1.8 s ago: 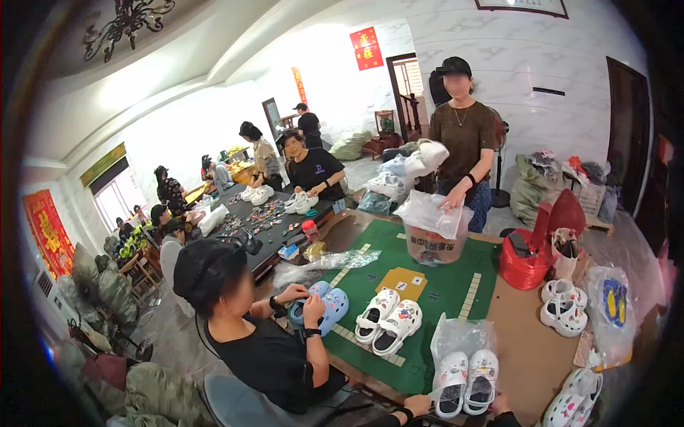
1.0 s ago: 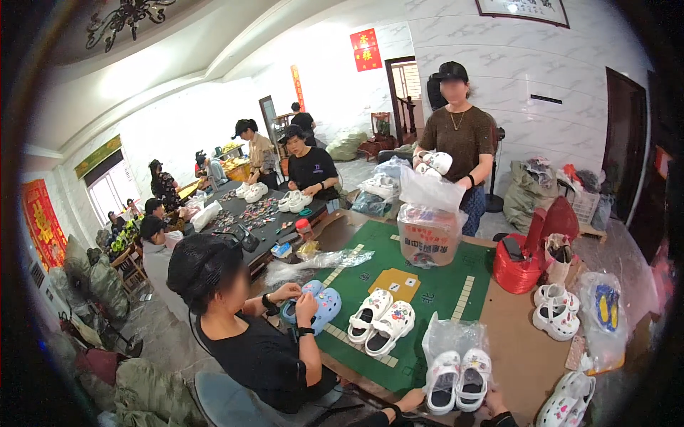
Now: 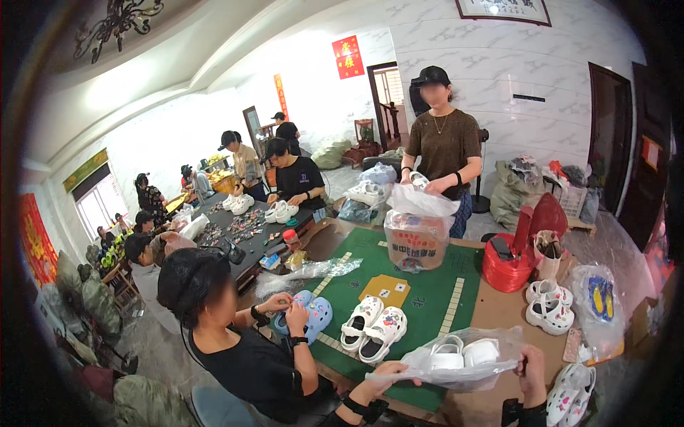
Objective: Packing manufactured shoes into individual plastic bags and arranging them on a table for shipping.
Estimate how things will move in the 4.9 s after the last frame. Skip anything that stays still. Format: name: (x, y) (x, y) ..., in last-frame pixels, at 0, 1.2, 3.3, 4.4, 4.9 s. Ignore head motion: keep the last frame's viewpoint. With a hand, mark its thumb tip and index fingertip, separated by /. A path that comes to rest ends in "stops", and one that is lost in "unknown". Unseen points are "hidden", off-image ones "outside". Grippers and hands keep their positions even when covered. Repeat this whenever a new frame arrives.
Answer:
pair of white clogs with charms: (464, 355) (457, 352) (487, 410) hidden hidden
clear plastic bag: (457, 361) (455, 360) (505, 415) hidden hidden
left hand: (406, 373)/(413, 371) (403, 370)/(402, 380) (453, 380)/(464, 383) outside outside
right hand: (524, 350)/(523, 358) (501, 372)/(496, 378) (499, 426)/(503, 421) unknown

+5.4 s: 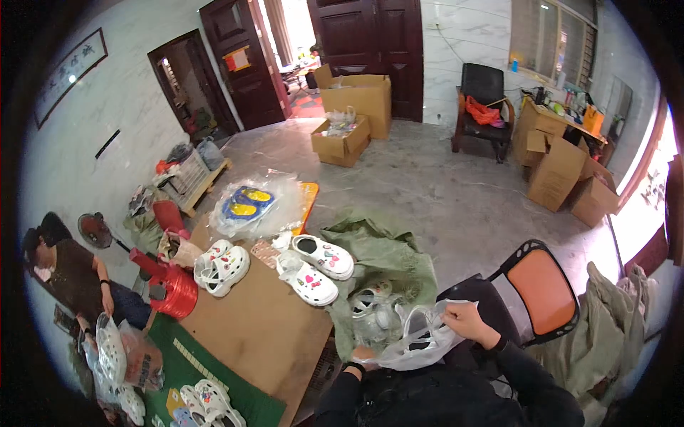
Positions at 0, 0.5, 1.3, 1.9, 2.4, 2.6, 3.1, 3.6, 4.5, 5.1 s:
pair of white clogs with charms: (425, 336) (369, 314) (373, 306) (369, 312) (370, 309) (371, 310) (361, 312) stops
clear plastic bag: (421, 339) (367, 317) (371, 310) (366, 316) (369, 311) (371, 312) (360, 313) stops
pair of white clogs with black insoles: (212, 405) (212, 405) (212, 405) (212, 405) (212, 405) (212, 405) (212, 405) (212, 405) (216, 403) (242, 398)
green woven sack: (382, 286) (375, 287) (370, 304) (351, 320) (341, 328) stops
left hand: (374, 357)/(367, 358) (378, 364)/(373, 363) (373, 352)/(373, 353) (359, 368)/(358, 365) (336, 400)/(334, 398) (331, 408)/(330, 403) (304, 415)/(300, 410) (251, 422)/(240, 426) (235, 414)/(231, 415) (264, 400)/(261, 401)
right hand: (443, 316)/(454, 317) (377, 286)/(379, 283) (380, 340)/(377, 331) (388, 338)/(390, 328) (362, 341)/(361, 331) (347, 343)/(345, 330) (286, 378)/(279, 370) (297, 403)/(293, 398) (308, 390)/(306, 384) (276, 387)/(275, 381)

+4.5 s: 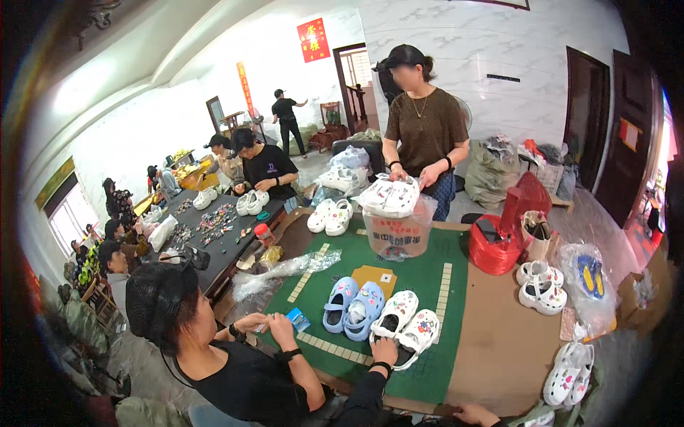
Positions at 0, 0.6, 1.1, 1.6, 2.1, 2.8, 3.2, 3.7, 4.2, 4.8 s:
pair of white clogs with black insoles: (405, 329) (425, 356) (423, 366) (423, 366) (425, 364) (427, 365) stops
clear plastic bag: hidden hidden hidden hidden hidden (439, 395) (449, 382) (474, 351) (456, 322) (486, 314)
left hand: (395, 346)/(390, 342) (427, 375)/(424, 372) (428, 392)/(423, 373) (433, 400)/(434, 394) (429, 394)/(432, 389) (426, 403)/(428, 395) (419, 383)/(422, 382) (415, 344)/(420, 336) (451, 329)/(441, 308) (470, 320)/(473, 306)
right hand: (454, 414)/(457, 408) (455, 388)/(457, 383) (453, 385)/(453, 379) (455, 380)/(447, 373) (444, 385)/(440, 378) (446, 392)/(451, 386) (466, 372)/(470, 373) (494, 350)/(493, 351) (488, 333)/(482, 326) (416, 388)/(414, 386)

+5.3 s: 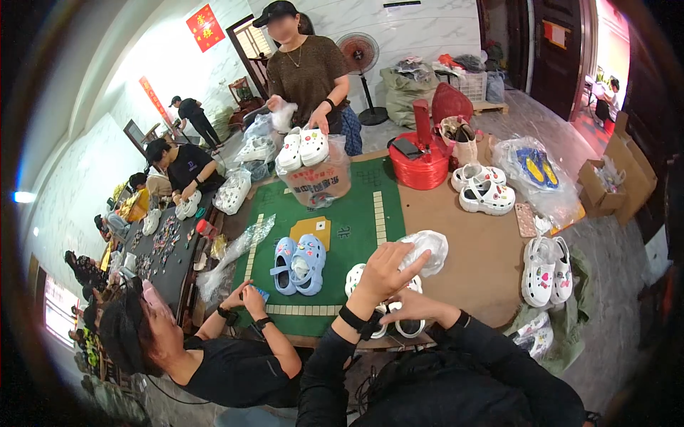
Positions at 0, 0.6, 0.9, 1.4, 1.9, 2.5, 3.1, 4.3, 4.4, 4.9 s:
clear plastic bag: (423, 252) (434, 220) (416, 214) (408, 227) (416, 251) (380, 263) (401, 250) (409, 265) (409, 265) (394, 255)
left hand: (414, 265)/(429, 252) (427, 278)/(401, 243) (450, 302)/(455, 288) (443, 294)/(438, 278) (417, 272)/(401, 245) (353, 263)/(367, 261) (391, 274)/(386, 267) (377, 288)/(372, 286) (377, 289)/(376, 288) (370, 283)/(367, 280)
right hand: (384, 320)/(379, 298) (446, 219)/(442, 211) (409, 234)/(429, 208) (417, 254)/(412, 233) (422, 251)/(427, 241) (406, 268)/(408, 265) (434, 250)/(431, 247) (442, 245)/(439, 240) (436, 247)/(434, 238) (420, 262)/(422, 246)

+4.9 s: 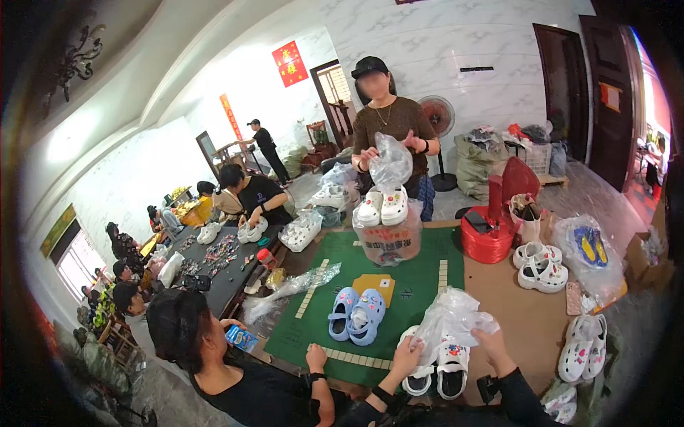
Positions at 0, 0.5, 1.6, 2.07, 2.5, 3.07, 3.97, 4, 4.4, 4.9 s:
pair of white clogs with black insoles: (435, 365) (435, 365) (435, 365) (434, 363) (434, 363) (437, 361) (450, 359) (451, 360) (489, 354) (543, 339)
clear plastic bag: (451, 322) (435, 322) (392, 316) (389, 338) (391, 344) (399, 341) (403, 343) (405, 342) (418, 328) (464, 328)
left hand: (422, 344)/(420, 341) (393, 337)/(390, 332) (368, 364)/(368, 346) (379, 373)/(374, 361) (389, 377)/(385, 365) (411, 376)/(405, 363) (417, 381)/(415, 372) (415, 377)/(412, 368) (419, 350)/(418, 338) (443, 355)/(454, 342)
right hand: (474, 331)/(478, 316) (481, 323)/(479, 317) (442, 358)/(447, 355) (438, 382)/(450, 375) (430, 388)/(446, 378) (434, 377)/(442, 356) (449, 370)/(453, 366) (453, 370)/(456, 367) (495, 368)/(500, 364) (536, 366)/(544, 357)

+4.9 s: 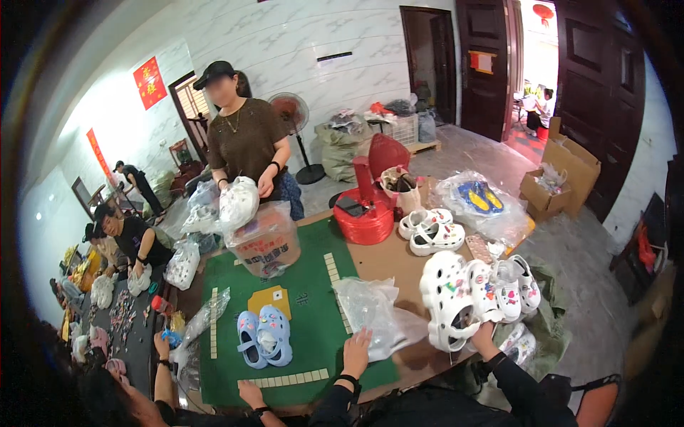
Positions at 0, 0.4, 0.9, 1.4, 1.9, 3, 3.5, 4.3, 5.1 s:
pair of white clogs with black insoles: (462, 299) (429, 355) (416, 367) (406, 365) (408, 355) (391, 368) (396, 365) (399, 359) (389, 361)
clear plastic bag: (374, 314) (375, 313) (378, 313) (353, 328) (340, 332) (352, 328) (353, 326) (351, 324) (341, 322)
left hand: (365, 346)/(370, 330) (386, 358)/(388, 345) (375, 347)/(379, 336) (368, 358)/(372, 349) (356, 371)/(359, 351) (344, 376)/(339, 366) (339, 379)/(341, 363) (349, 368)/(346, 362) (346, 370)/(342, 354)
right hand: (467, 323)/(472, 313) (451, 363)/(445, 350) (440, 368)/(441, 364) (428, 367)/(422, 360) (431, 360)/(430, 356) (410, 368)/(406, 362) (414, 365)/(411, 357) (418, 365)/(419, 361) (407, 375)/(410, 371)

